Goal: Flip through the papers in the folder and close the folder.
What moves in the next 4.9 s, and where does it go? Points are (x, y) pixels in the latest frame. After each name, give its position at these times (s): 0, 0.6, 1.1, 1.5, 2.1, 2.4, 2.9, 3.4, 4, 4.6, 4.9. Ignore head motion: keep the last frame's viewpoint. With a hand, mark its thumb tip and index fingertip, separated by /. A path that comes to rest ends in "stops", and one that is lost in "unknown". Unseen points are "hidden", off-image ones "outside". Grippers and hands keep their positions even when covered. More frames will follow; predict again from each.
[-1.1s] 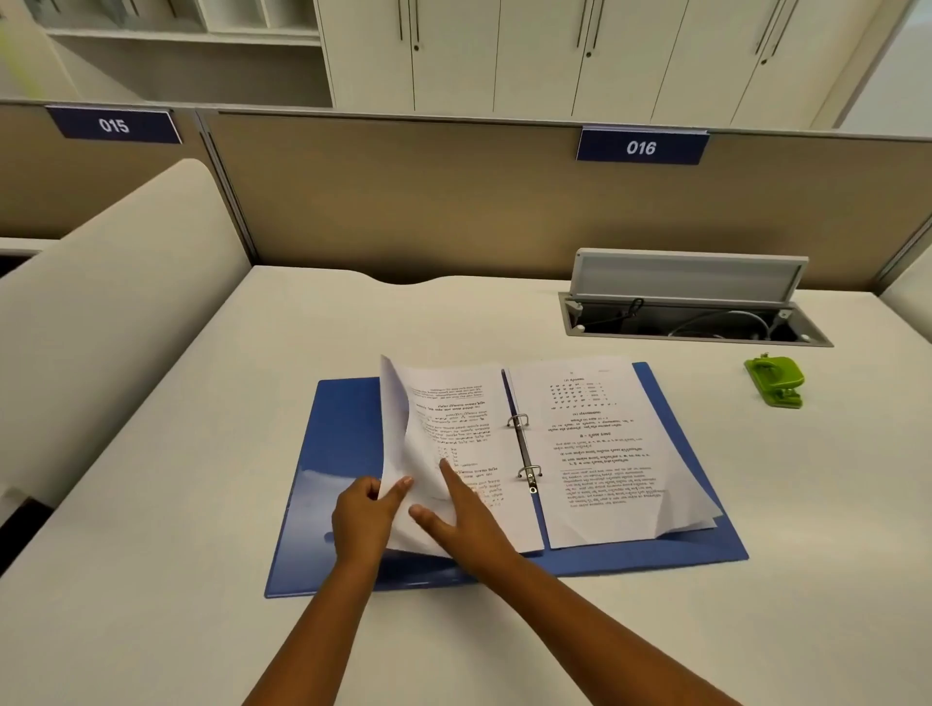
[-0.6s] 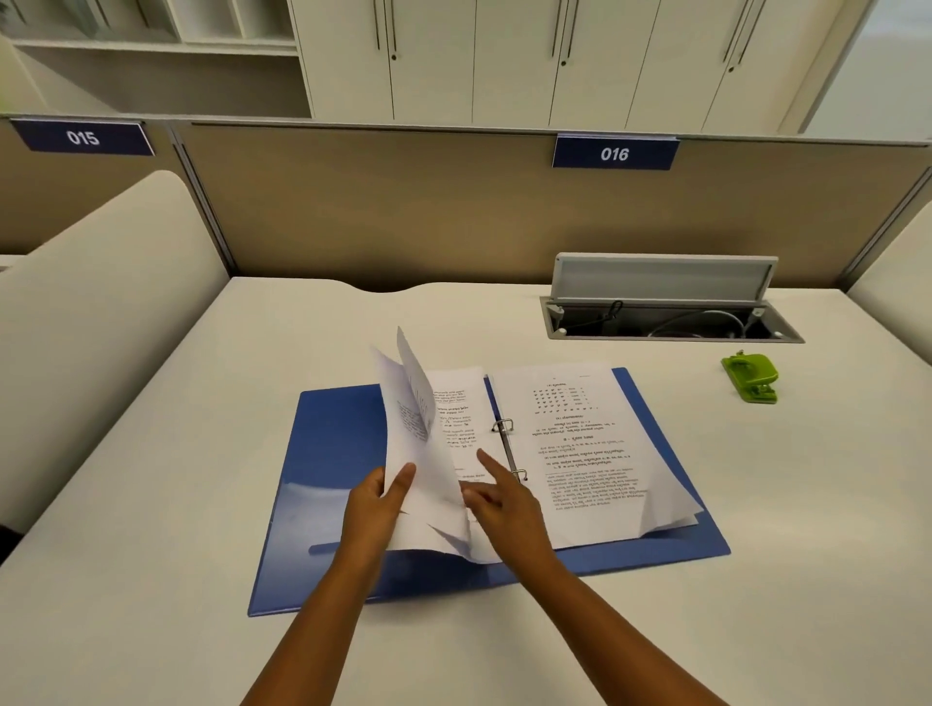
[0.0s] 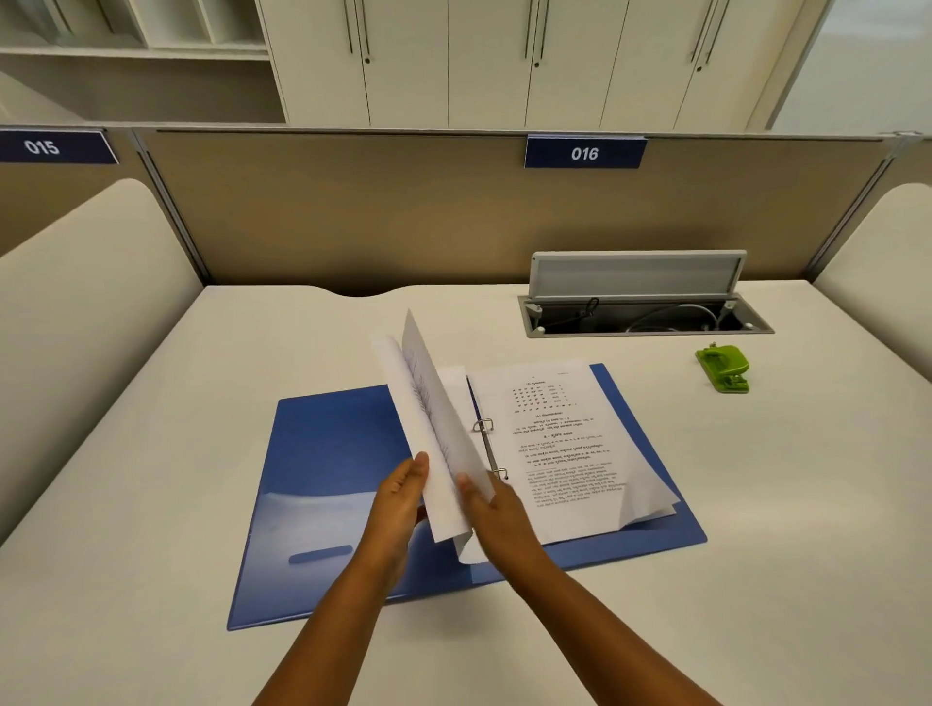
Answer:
stack of printed papers: (502, 448) (530, 437) (575, 433) (621, 421) (596, 440) stops
left hand: (423, 454)/(428, 447) (419, 447)/(429, 439) (481, 416)/(496, 413) (593, 408)/(602, 393) (533, 468)/(546, 471) (478, 475)/(479, 486) (488, 449)/(481, 463) (488, 453)/(477, 462) (499, 441)/(486, 438) (507, 445)/(491, 434) (510, 450)/(491, 434)
right hand: (454, 470)/(461, 456) (645, 448)/(640, 455) (681, 485)/(715, 459) (596, 450)/(612, 412) (641, 502)/(652, 470) (643, 493)/(670, 449) (640, 504)/(637, 480) stops

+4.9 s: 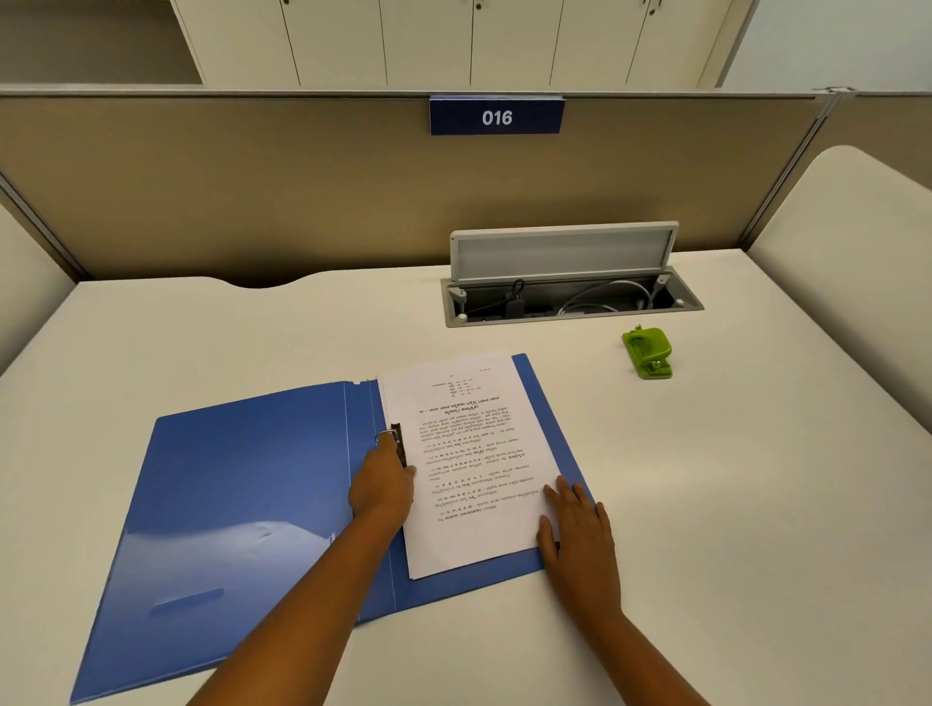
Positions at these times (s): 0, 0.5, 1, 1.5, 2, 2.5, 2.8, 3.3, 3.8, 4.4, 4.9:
blue ring binder: (349, 502) (349, 502) (349, 502) (349, 502) (363, 503) (363, 472) (381, 455) (452, 448) (489, 444) (473, 455) (440, 476)
left hand: (411, 463)/(393, 445) (397, 463)/(379, 455) (307, 499)/(301, 490) (197, 544)/(138, 559) (151, 526)/(101, 561) (111, 419)/(119, 434) (201, 324)/(221, 336) (386, 443)/(392, 425) (384, 507)/(357, 479) (380, 514)/(362, 501) (331, 532)/(316, 516)
right hand: (544, 517)/(550, 482) (549, 515)/(561, 479) (546, 513)/(562, 482) (546, 513)/(564, 487) (558, 506)/(575, 485) (587, 488)/(603, 469) (561, 514)/(577, 484) (591, 520)/(594, 491) (657, 481)/(614, 495) (594, 480)/(581, 492) (512, 469)/(524, 459)

